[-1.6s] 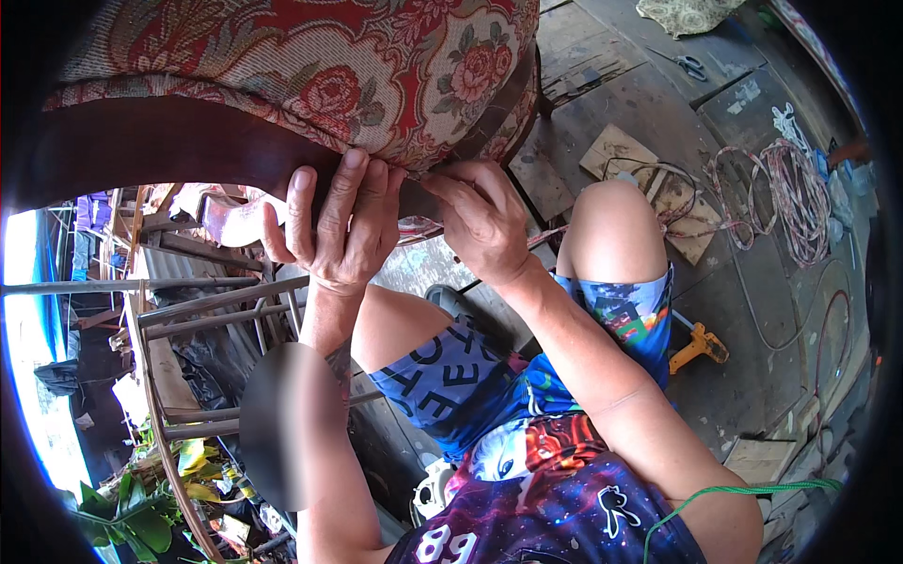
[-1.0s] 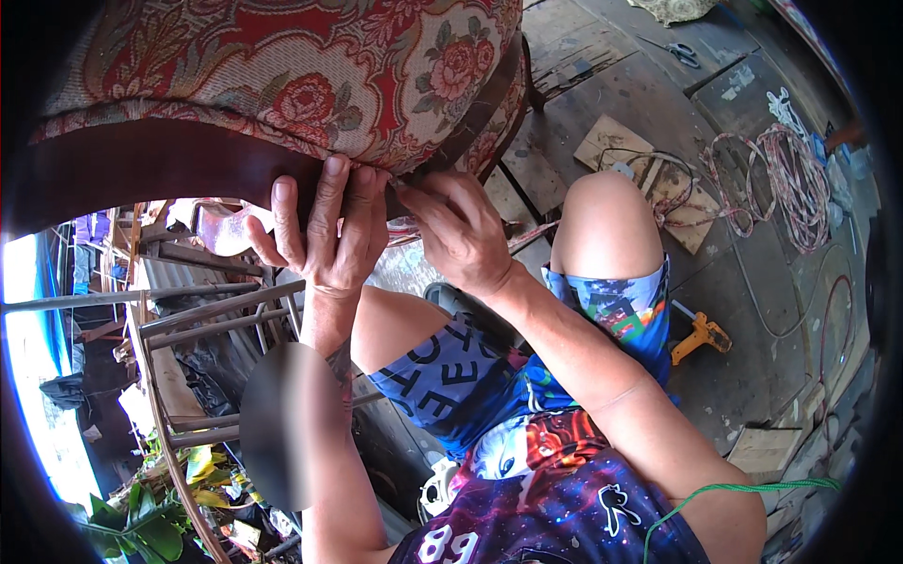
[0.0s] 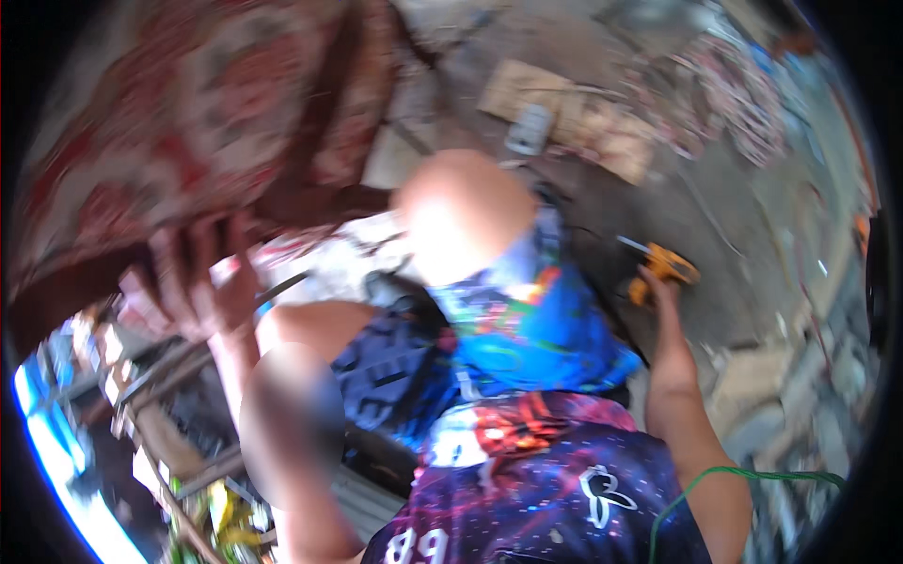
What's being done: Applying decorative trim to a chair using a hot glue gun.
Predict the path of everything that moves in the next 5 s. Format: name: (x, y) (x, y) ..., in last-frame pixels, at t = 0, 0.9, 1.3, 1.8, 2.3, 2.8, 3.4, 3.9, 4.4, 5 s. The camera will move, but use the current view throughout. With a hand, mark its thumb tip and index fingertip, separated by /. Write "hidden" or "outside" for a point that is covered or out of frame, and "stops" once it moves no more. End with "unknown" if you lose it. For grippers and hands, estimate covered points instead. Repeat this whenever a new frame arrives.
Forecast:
yellow hot glue gun: (666, 265) hidden (411, 213) (378, 258) (368, 258) (370, 249) stops
left hand: (241, 214)/(204, 219) (247, 228)/(214, 222) (250, 216)/(221, 206) (239, 233)/(209, 225) (239, 238)/(210, 230) (243, 232)/(211, 224) stops

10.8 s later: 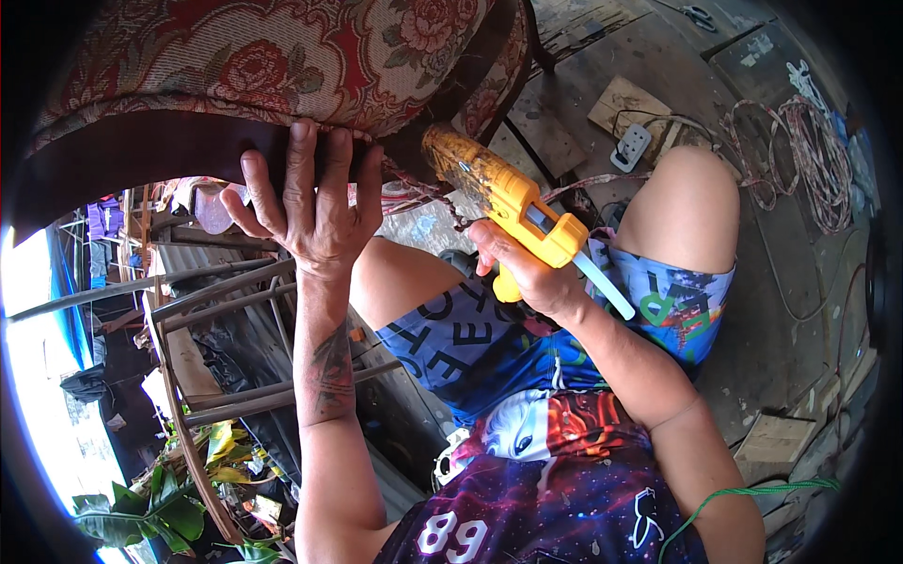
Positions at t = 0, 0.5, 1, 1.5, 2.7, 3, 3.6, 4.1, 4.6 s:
yellow hot glue gun: (508, 195) (514, 190) (638, 153) hidden (725, 331) stops
long red and cream fabric trim cord: (409, 179) (412, 179) (415, 182) (418, 179) (413, 136) (405, 145) (413, 141) (409, 139) (409, 129)
left hand: (374, 152)/(348, 131) (374, 151)/(349, 131) (377, 148)/(351, 127) (387, 143)/(358, 118) (361, 134)/(374, 109) (362, 133)/(374, 107) (366, 133)/(374, 109) (386, 122)/(370, 107) unknown
right hand: (480, 236)/(476, 229) (479, 233)/(478, 225) (591, 162)/(566, 174) unknown

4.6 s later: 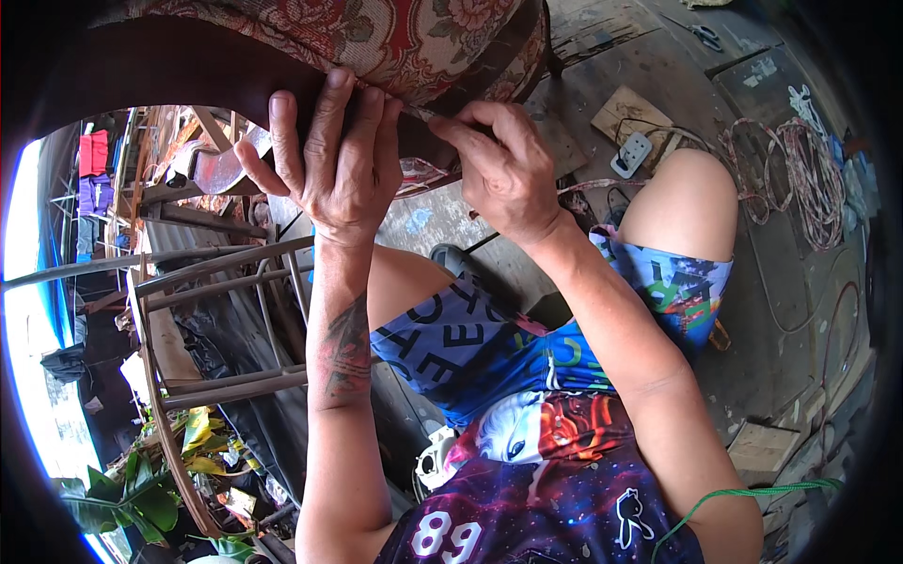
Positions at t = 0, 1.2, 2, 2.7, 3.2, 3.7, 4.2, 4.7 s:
right hand: (465, 145)/(440, 124) (452, 137)/(428, 122) (464, 135)/(444, 122) (459, 121)/(442, 111) (458, 129)/(434, 115) (459, 139)/(433, 120) (455, 135)/(431, 121) (456, 127)/(434, 117)

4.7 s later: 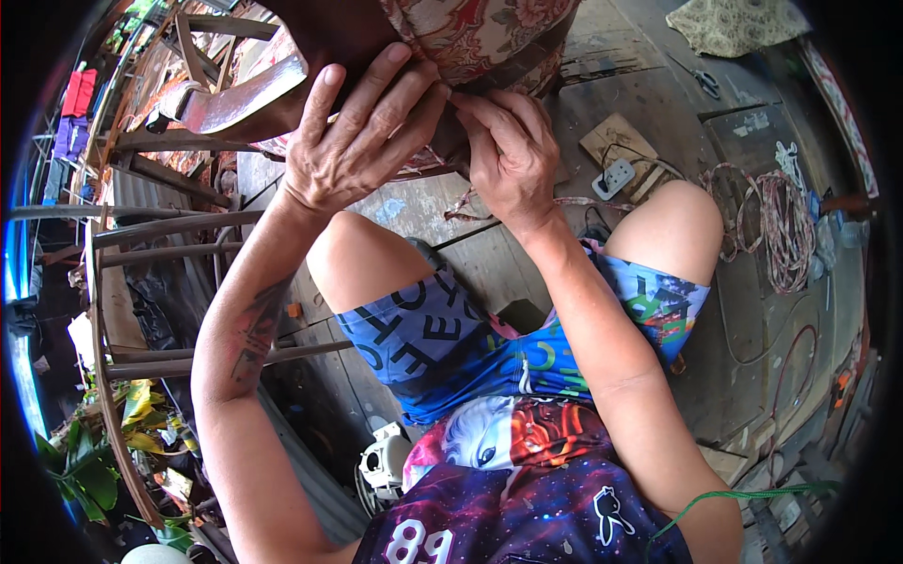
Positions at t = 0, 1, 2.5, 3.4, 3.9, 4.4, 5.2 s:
long red and cream fabric trim cord: (449, 93) (474, 92) (437, 97) (448, 89) (439, 101) (446, 91) (439, 99)
left hand: (413, 114)/(443, 93) (423, 119)/(381, 114) (396, 114)/(420, 97) (404, 117)/(430, 93) stops
right hand: (475, 116)/(460, 100) (486, 110)/(481, 96) (469, 132)/(457, 104) (480, 102)/(476, 87) (463, 124)/(462, 111) (477, 109)/(473, 94) (464, 121)/(456, 105)

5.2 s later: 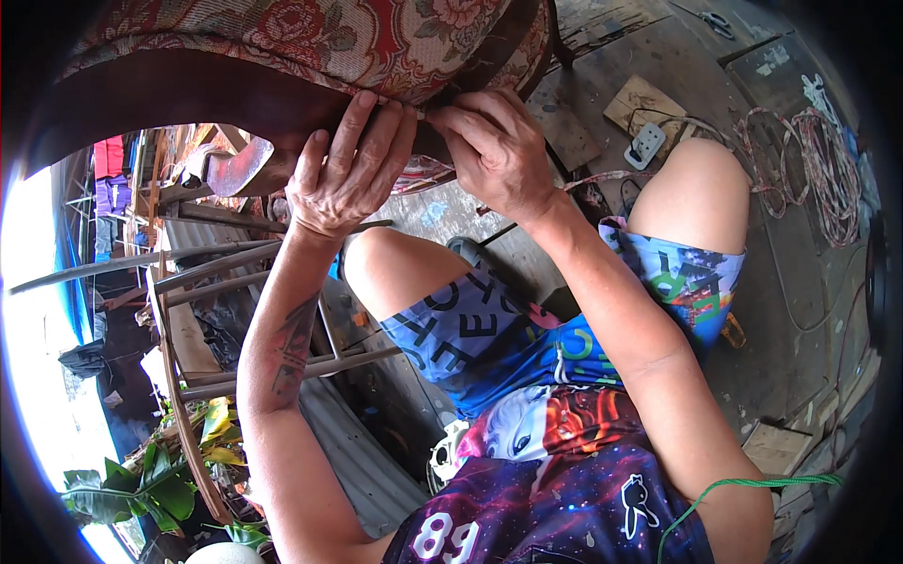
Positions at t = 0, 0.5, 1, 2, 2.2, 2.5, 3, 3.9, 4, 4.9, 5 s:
long red and cream fabric trim cord: (422, 114) (423, 108) (425, 111) (461, 111) (466, 110) (448, 103) (434, 109) (419, 120) stops
left hand: (393, 138)/(406, 112) (392, 144)/(408, 116) (393, 142)/(412, 114) (414, 138)/(432, 97) (418, 142)/(436, 100) (396, 142)/(427, 100) (400, 147)/(415, 110) (386, 157)/(400, 122) (385, 157)/(400, 122) (394, 154)/(409, 120) (394, 153)/(408, 120)
right hand: (454, 127)/(438, 116) (457, 120)/(444, 108) (455, 122)/(441, 113) (475, 101)/(467, 95) (476, 103)/(467, 96) (472, 108)/(460, 102) (465, 118)/(453, 106) (442, 135)/(443, 116) (441, 136)/(442, 117) (462, 127)/(437, 113) (460, 128)/(436, 115)

